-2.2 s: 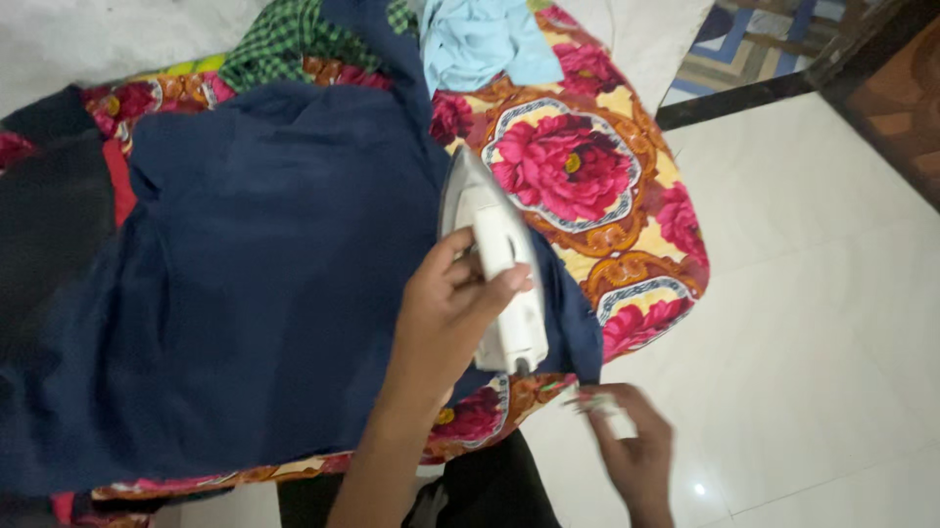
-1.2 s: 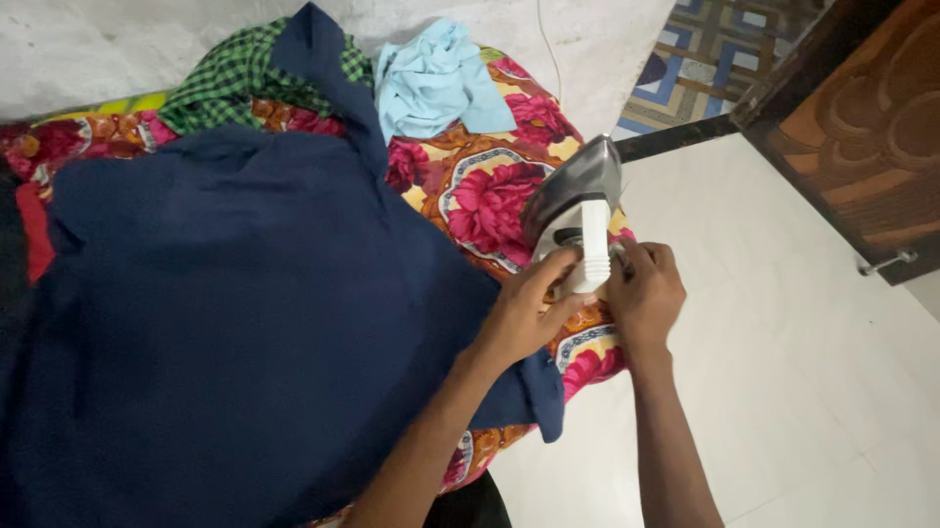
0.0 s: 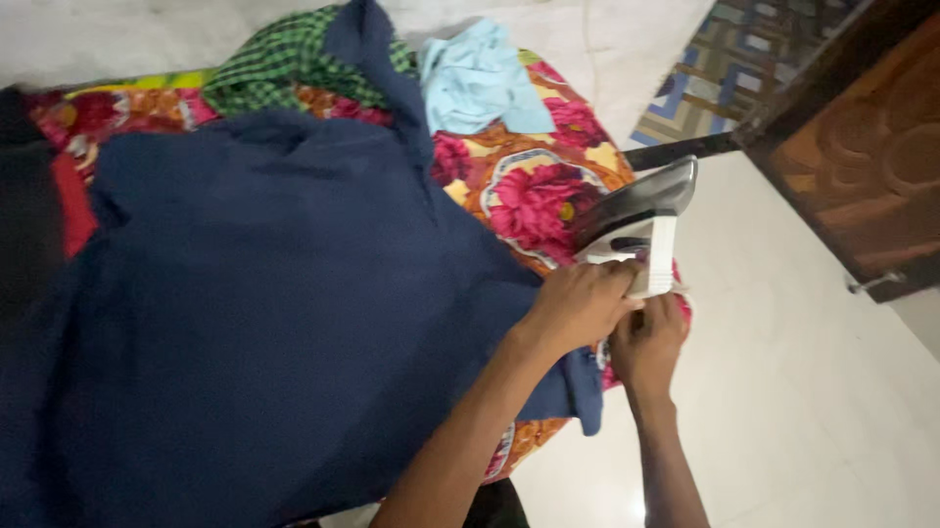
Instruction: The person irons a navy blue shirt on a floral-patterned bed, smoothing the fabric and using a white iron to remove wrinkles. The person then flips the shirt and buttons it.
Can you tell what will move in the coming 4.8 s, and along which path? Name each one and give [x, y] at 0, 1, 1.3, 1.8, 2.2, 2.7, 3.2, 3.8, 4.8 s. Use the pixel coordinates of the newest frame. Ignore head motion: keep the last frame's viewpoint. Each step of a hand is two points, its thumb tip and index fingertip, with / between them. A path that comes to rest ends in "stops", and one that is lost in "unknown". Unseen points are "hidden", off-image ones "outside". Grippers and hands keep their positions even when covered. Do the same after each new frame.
white clothes iron: [637, 232] [634, 232] [632, 237] [636, 237] [637, 238] [635, 238] [638, 242] [638, 248] [574, 257]
left hand: [639, 302]/[630, 277] [633, 307]/[627, 268] [637, 306]/[625, 273] [636, 306]/[626, 274] [634, 306]/[624, 274] [633, 308]/[621, 275] [633, 308]/[624, 274] [634, 313]/[624, 279] [510, 301]/[523, 278]
right hand: [626, 303]/[630, 286] [641, 306]/[641, 291] [642, 303]/[644, 294] [643, 298]/[642, 295] [642, 302]/[641, 296] [642, 311]/[641, 305] [645, 316]/[644, 306] [640, 312]/[639, 304] [592, 348]/[587, 328]

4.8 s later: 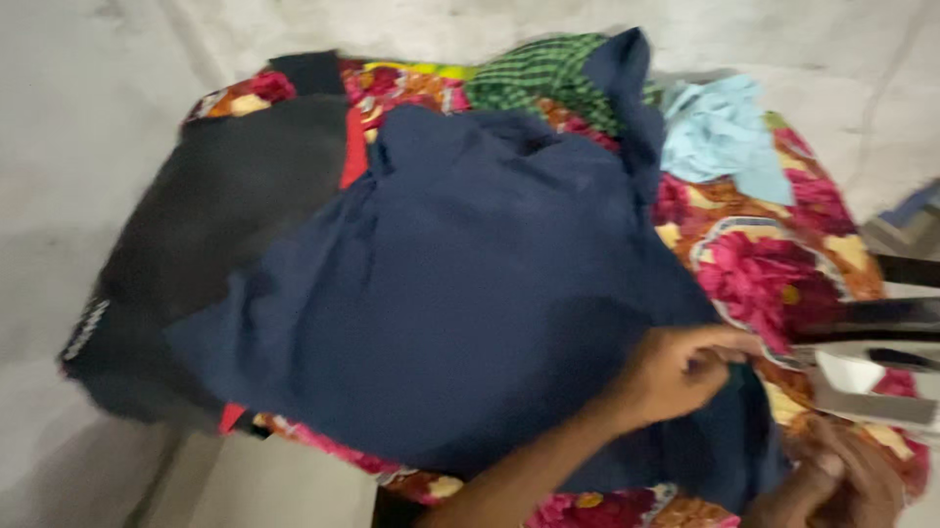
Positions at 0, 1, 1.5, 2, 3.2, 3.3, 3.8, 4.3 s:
navy blue shirt: [492, 301] [508, 279] [508, 283] [507, 290] [501, 307] [504, 310] [498, 321] [494, 319]
left hand: [719, 366]/[747, 348] [426, 179]/[393, 146] [406, 171]/[401, 158] [342, 166]/[342, 167] [422, 190]/[419, 171] [422, 202]/[428, 181] [473, 253]/[497, 212] [466, 231]/[486, 191]
right hand: [831, 458]/[823, 433] [621, 220]/[626, 214] [625, 216]/[631, 214] [712, 230]/[711, 235] [630, 229]/[630, 228] [661, 214]/[664, 239] [578, 234]/[587, 199] [591, 214]/[595, 212]

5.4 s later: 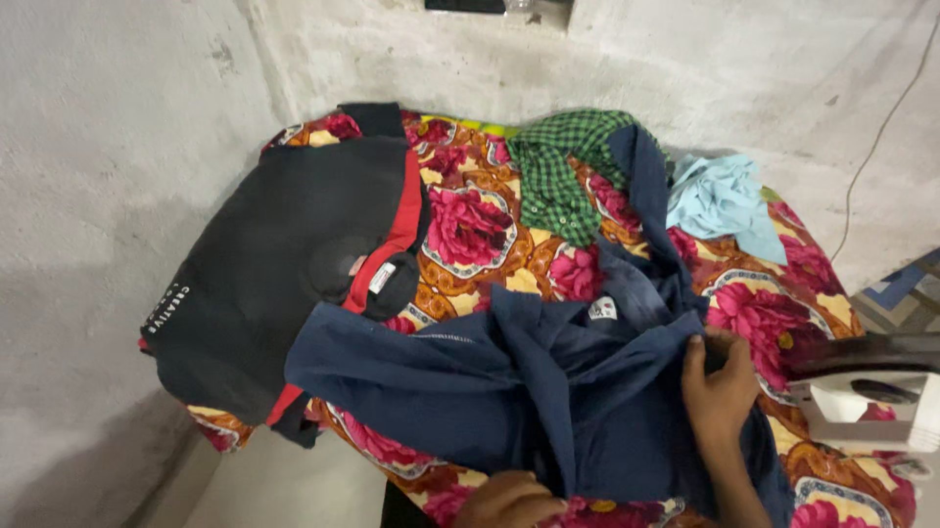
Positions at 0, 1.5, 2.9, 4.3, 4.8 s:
navy blue shirt: [566, 396] [604, 379] [535, 246] [531, 285] [534, 280]
left hand: [550, 523]/[557, 507] [561, 354]/[571, 319] [477, 365]/[479, 327] [419, 434]/[427, 424] [433, 401]/[430, 381]
right hand: [697, 338]/[710, 335] [592, 396]/[646, 343] [612, 317]/[645, 277] [589, 319]/[606, 312] [600, 328]/[604, 313]

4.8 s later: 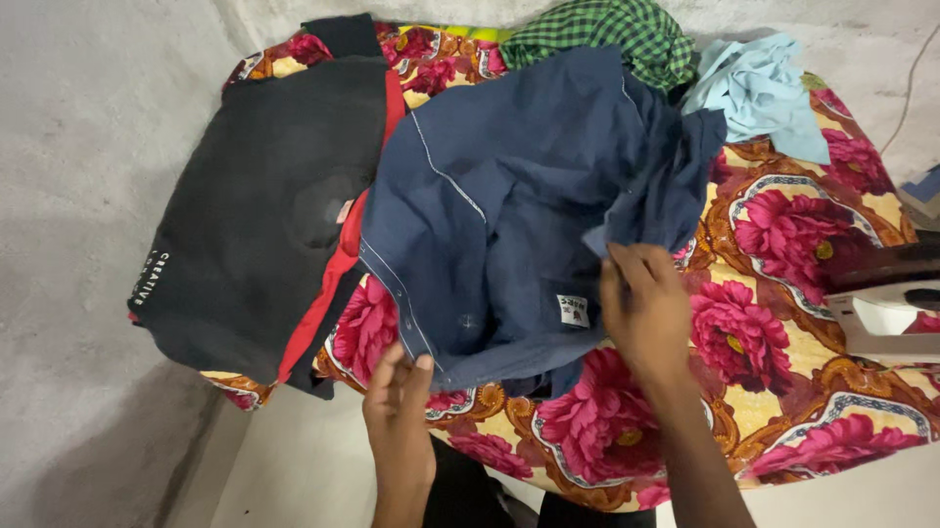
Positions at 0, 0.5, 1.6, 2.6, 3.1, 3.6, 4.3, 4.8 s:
navy blue shirt: [529, 220] [546, 202] [551, 197] [548, 200] [542, 200] [542, 199] [548, 200] [539, 196]
left hand: [426, 361]/[421, 339] [561, 304]/[562, 273] [553, 299]/[547, 286] [555, 295]/[552, 283] [560, 305]/[561, 294] [561, 311]/[563, 291] [560, 312]/[563, 295] [555, 314]/[551, 301]
right hand: [607, 268]/[612, 251] [621, 374]/[618, 347] [583, 318]/[589, 302] [571, 316]/[575, 298] [573, 317]/[579, 303] [574, 318]/[579, 292] [575, 316]/[580, 302] [574, 316]/[580, 301]

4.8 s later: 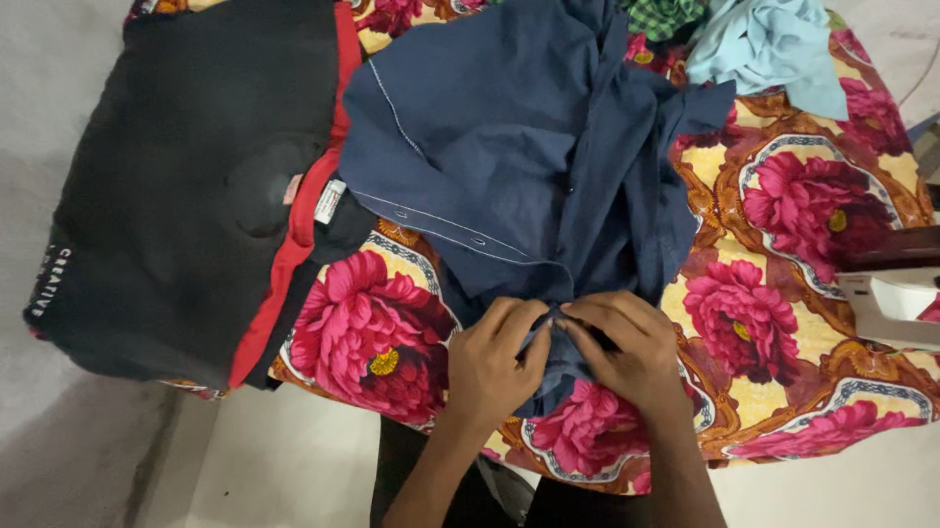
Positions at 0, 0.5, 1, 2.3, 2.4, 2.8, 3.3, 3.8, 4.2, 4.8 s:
navy blue shirt: [529, 179] [531, 180] [535, 185] [535, 181] [535, 182] [534, 189] [538, 198] [534, 180] [534, 182] [541, 181]
left hand: [543, 322]/[539, 308] [555, 332]/[550, 316] [503, 301]/[533, 320] [553, 341]/[547, 339] [552, 342]/[547, 342] [541, 294]/[537, 296] [554, 294]/[522, 267] [543, 287]/[512, 252] [542, 284]/[513, 250] [549, 289]/[522, 248]
right hand: [565, 323]/[572, 308] [569, 319]/[574, 303] [583, 330]/[587, 320] [573, 345]/[581, 330] [574, 341]/[582, 328] [564, 360]/[573, 347] [598, 275]/[605, 259] [569, 289]/[553, 264] [555, 279]/[546, 263] [561, 237]/[560, 219]

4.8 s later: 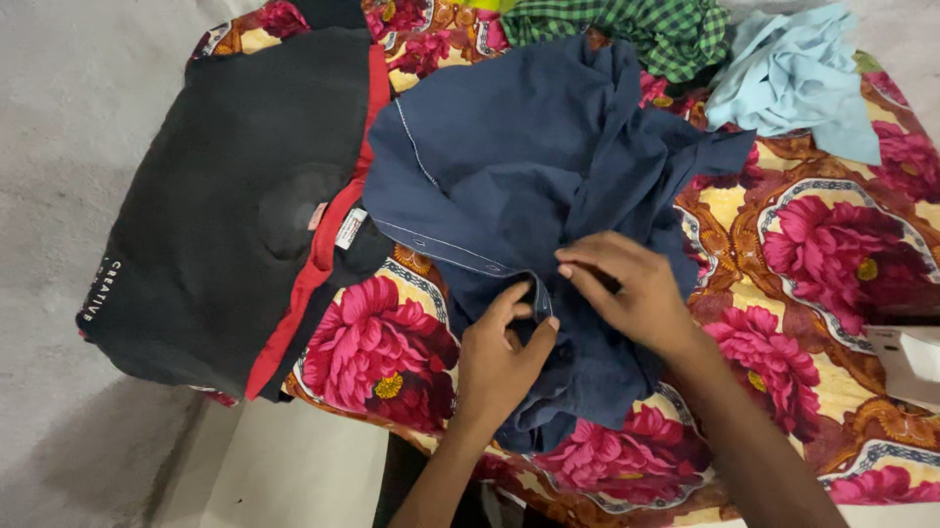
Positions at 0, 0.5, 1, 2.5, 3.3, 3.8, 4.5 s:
left hand: [553, 322]/[529, 281] [535, 314]/[529, 292] [529, 310]/[524, 301] [535, 315]/[525, 296] [535, 310]/[526, 297] [521, 299]/[523, 287] [520, 303]/[523, 304]
right hand: [565, 271]/[564, 254] [563, 305]/[556, 288] [560, 305]/[551, 296] [548, 307]/[540, 290] [548, 307]/[544, 294] [552, 297]/[546, 286] [556, 291]/[558, 280]

